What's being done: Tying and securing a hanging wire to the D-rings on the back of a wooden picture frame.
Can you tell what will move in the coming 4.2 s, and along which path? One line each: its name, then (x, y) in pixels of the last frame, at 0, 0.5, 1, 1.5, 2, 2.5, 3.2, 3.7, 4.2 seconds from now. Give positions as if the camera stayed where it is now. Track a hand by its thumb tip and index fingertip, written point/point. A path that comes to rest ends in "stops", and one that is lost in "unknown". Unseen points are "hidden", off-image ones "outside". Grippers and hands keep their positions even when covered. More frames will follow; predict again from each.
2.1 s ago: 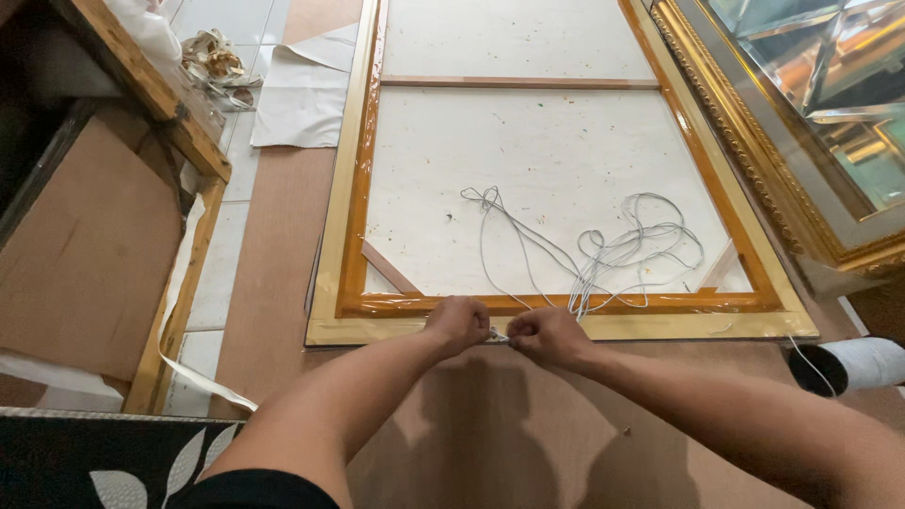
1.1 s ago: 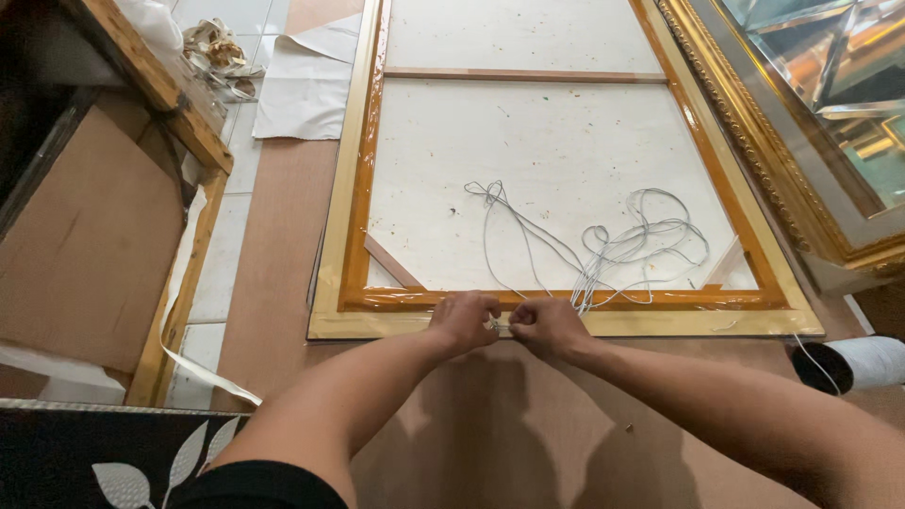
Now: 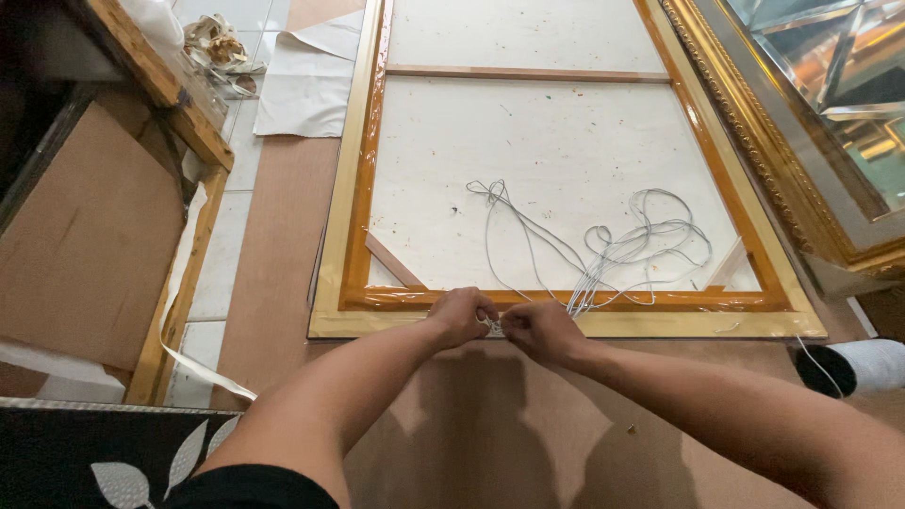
grey hanging wire: (597, 257) (597, 257) (598, 257) (595, 257) (596, 256) (596, 256) (602, 257) (560, 252) (471, 299)
left hand: (484, 330)/(494, 320) (488, 331)/(495, 323) (487, 330)/(496, 320) (487, 331)/(492, 323) (497, 329)/(498, 325) (493, 328)/(498, 325) (487, 320)/(479, 313) (499, 265)/(503, 267) (356, 170)/(360, 184)
right hand: (509, 332)/(504, 329) (503, 330)/(504, 327) (505, 332)/(501, 328) (500, 331)/(506, 324) (500, 333)/(506, 323) (502, 334)/(504, 323) (494, 329)/(494, 310) (467, 225)/(468, 226) (522, 325)/(509, 309)

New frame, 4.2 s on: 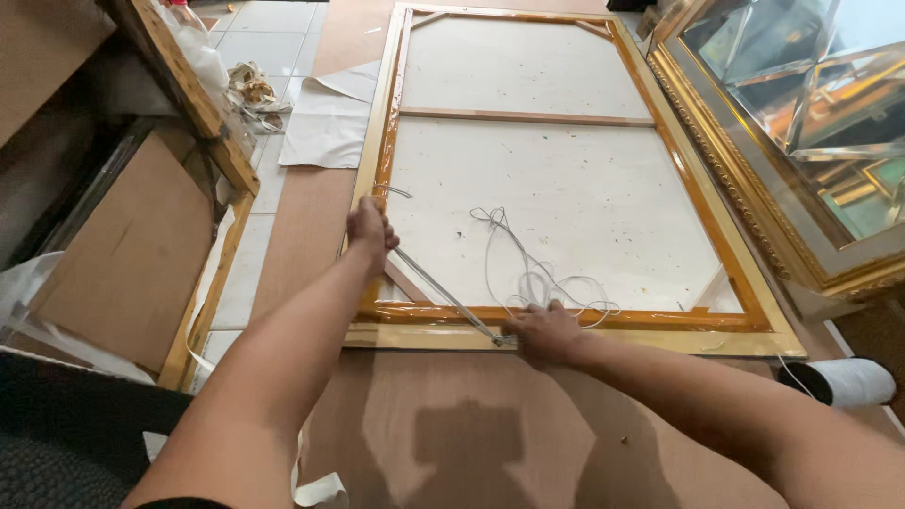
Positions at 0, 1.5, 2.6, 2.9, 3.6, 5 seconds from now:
grey hanging wire: (474, 318) (524, 333) (529, 268) (500, 252) (488, 281) (547, 344)
left hand: (374, 199)/(377, 211) (445, 273)/(447, 288) (520, 234)/(530, 245) (474, 244)/(464, 254) (337, 263)/(320, 272) (599, 295)/(597, 314)
right hand: (521, 345)/(509, 330) (631, 364)/(626, 290) (527, 232)/(530, 246) (535, 252)/(536, 272) (654, 298)/(652, 297) (634, 307)/(613, 303)

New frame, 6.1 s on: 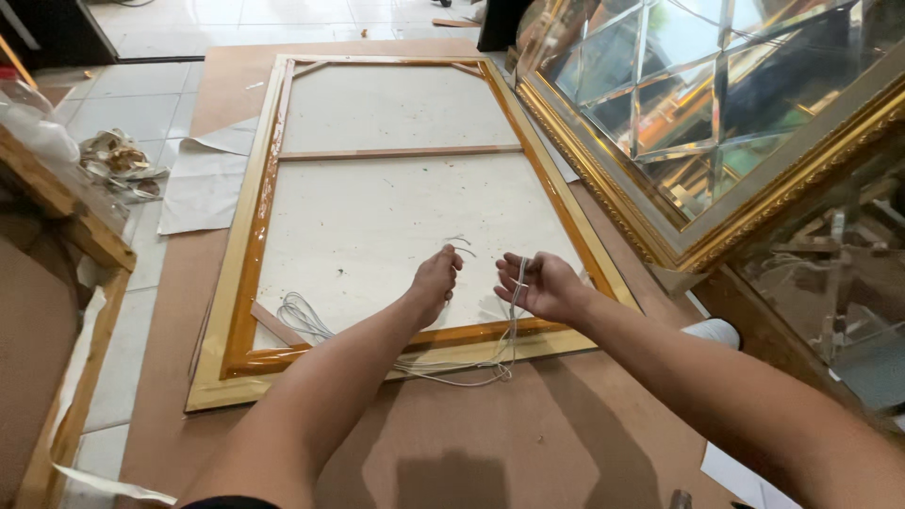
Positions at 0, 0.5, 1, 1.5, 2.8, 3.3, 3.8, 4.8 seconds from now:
grey hanging wire: (474, 368) (459, 358) (441, 295) (367, 257) hidden hidden hidden outside
left hand: (447, 250)/(461, 267) (439, 239)/(462, 250) (379, 244)/(380, 265) (419, 74)/(423, 118) unknown
right hand: (524, 270)/(505, 258) (443, 267)/(438, 267) (444, 238)/(450, 249) (384, 50)/(380, 66) unknown

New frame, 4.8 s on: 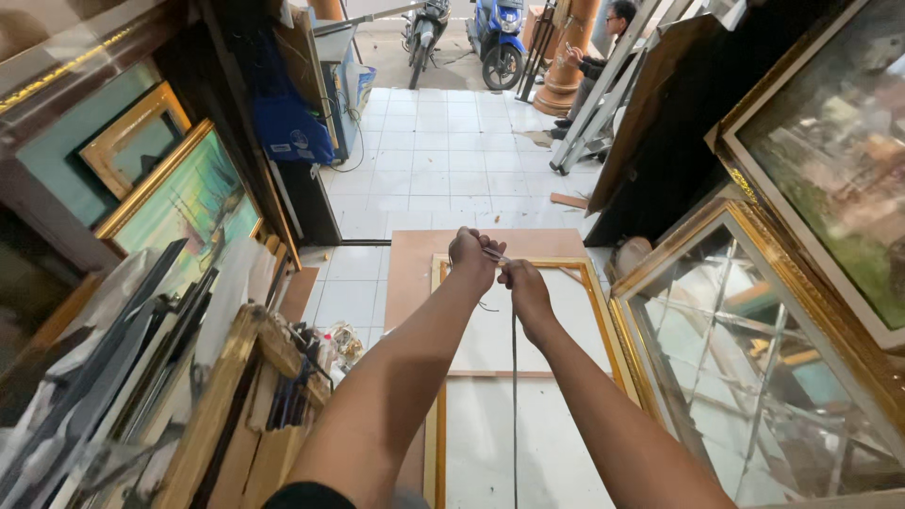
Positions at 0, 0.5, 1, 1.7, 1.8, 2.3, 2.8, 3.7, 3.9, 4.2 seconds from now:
grey hanging wire: (515, 382) (484, 279) (480, 230) (510, 202) (522, 196) (511, 207) (492, 282) (487, 303) stops
left hand: (470, 233)/(475, 234) (481, 188)/(481, 192) (478, 172)/(478, 176) (529, 168)/(526, 169) (529, 168)/(529, 166) (509, 186)/(509, 190) (487, 245)/(486, 246) (489, 279)/(489, 282) (493, 279)/(494, 284) (496, 279)/(500, 285)
right hand: (513, 264)/(502, 274) (480, 191)/(471, 199) (477, 170)/(471, 178) (523, 165)/(516, 166) (528, 165)/(521, 168) (508, 183)/(508, 188) (481, 236)/(482, 242) (492, 273)/(492, 287) (492, 276)/(493, 284) (485, 280)/(489, 284)

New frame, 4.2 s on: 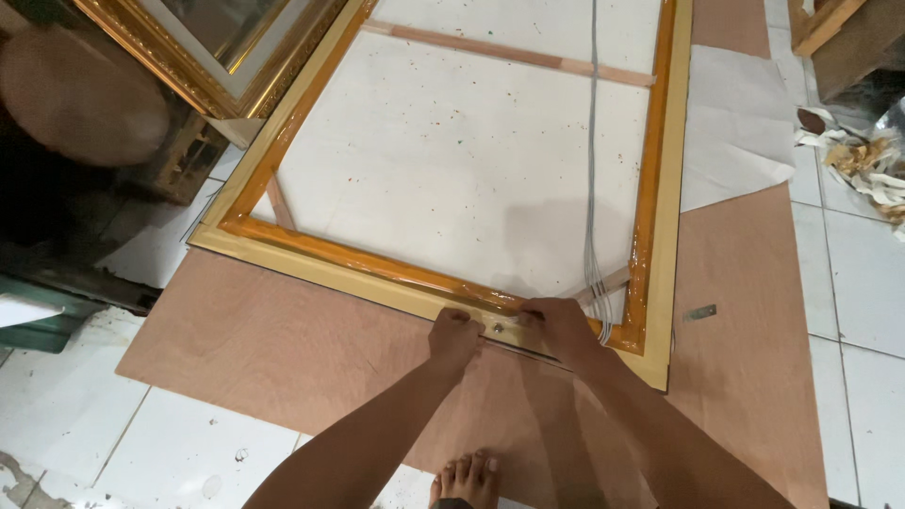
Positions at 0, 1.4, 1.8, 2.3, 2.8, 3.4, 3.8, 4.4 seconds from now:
grey hanging wire: (593, 156) (591, 154) (592, 157) (590, 158) (591, 159) (593, 160) (531, 164) (543, 157)
left hand: (484, 327)/(472, 318) (497, 332)/(479, 332) (493, 339)/(483, 331) (501, 327)/(477, 327) (500, 336)/(495, 322) (493, 334)/(491, 330) (493, 302)/(495, 281) (503, 338)/(507, 328)
right hand: (527, 316)/(514, 307) (523, 311)/(515, 310) (515, 313)/(512, 312) (509, 320)/(504, 317) (504, 325)/(497, 309) (494, 332)/(491, 312) (498, 265)/(493, 266) (534, 328)/(540, 315)

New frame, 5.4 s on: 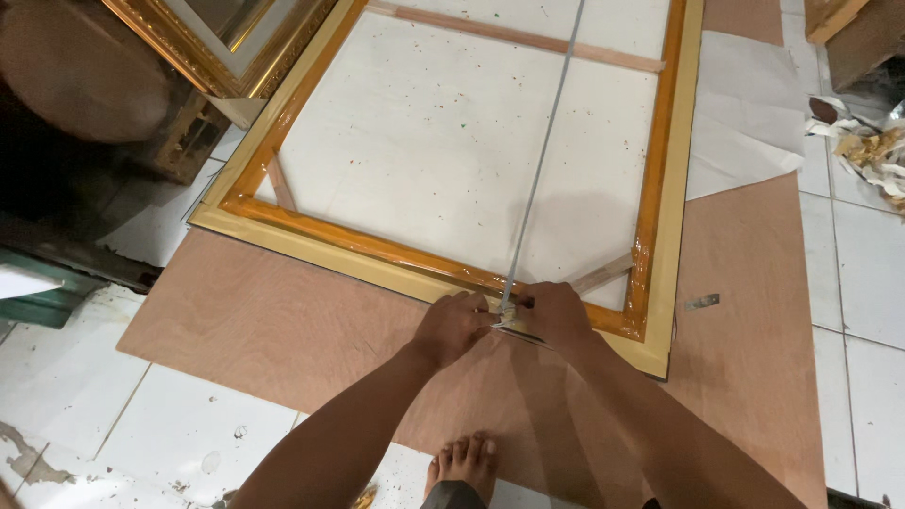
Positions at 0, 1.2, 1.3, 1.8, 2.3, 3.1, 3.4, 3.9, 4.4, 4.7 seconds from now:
left hand: (487, 330)/(491, 325) (498, 306)/(505, 299) (498, 307)/(505, 298) (505, 308)/(515, 298) (500, 326)/(497, 312) (504, 323)/(497, 313) (502, 324)/(495, 318) (488, 314)/(490, 298) (498, 304)/(489, 284) (500, 314)/(490, 292)
right hand: (517, 304)/(517, 303) (515, 314)/(511, 313) (506, 314)/(507, 298) (504, 318)/(502, 303) (506, 319)/(501, 305) (501, 307)/(502, 303) (507, 301)/(512, 305) (505, 299)/(512, 290) (502, 304)/(504, 290) (503, 303)/(503, 292)

